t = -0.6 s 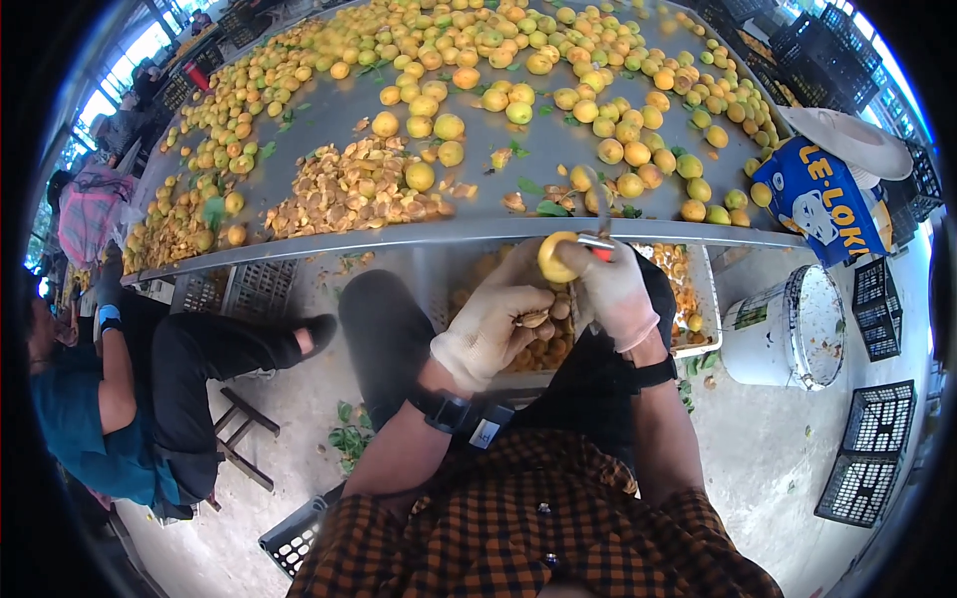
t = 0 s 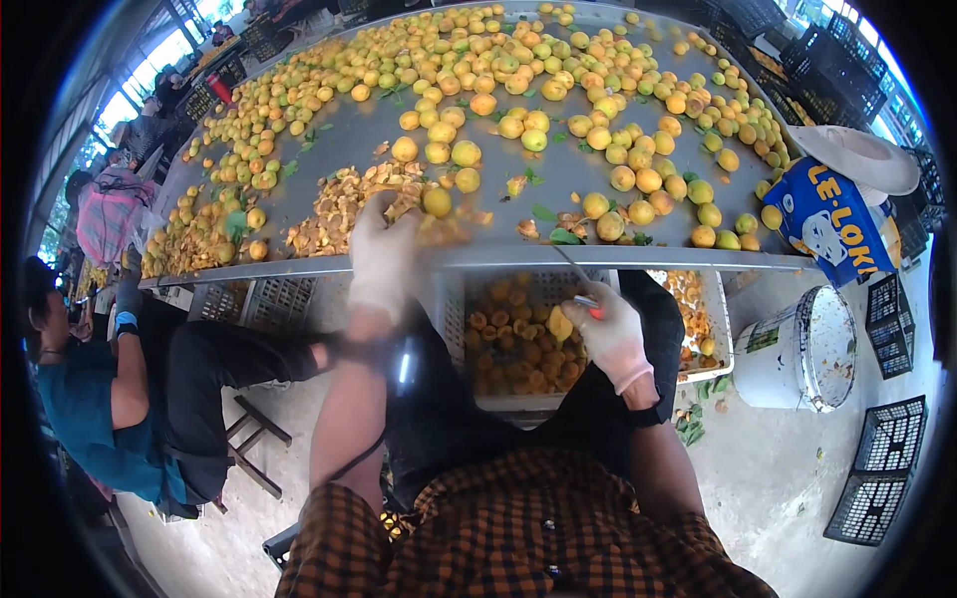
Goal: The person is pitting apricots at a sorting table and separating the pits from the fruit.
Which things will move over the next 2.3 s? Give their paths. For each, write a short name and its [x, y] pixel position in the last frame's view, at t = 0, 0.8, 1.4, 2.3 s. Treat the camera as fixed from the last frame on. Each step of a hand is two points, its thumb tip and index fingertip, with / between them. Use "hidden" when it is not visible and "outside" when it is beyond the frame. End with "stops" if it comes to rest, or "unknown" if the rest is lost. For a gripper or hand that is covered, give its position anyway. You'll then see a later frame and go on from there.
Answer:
curved knife with red handle: [583, 284] [609, 336] [591, 286] [574, 288]
orange-yellow apricot: [467, 179] [505, 220] [541, 259] [558, 281]
left hand: [414, 210]/[405, 199] [496, 173]/[487, 176] [511, 255]/[542, 236] [536, 281]/[564, 259]
right hand: [564, 310]/[576, 297] [581, 334]/[585, 318] [581, 326]/[580, 315] [565, 332]/[573, 314]

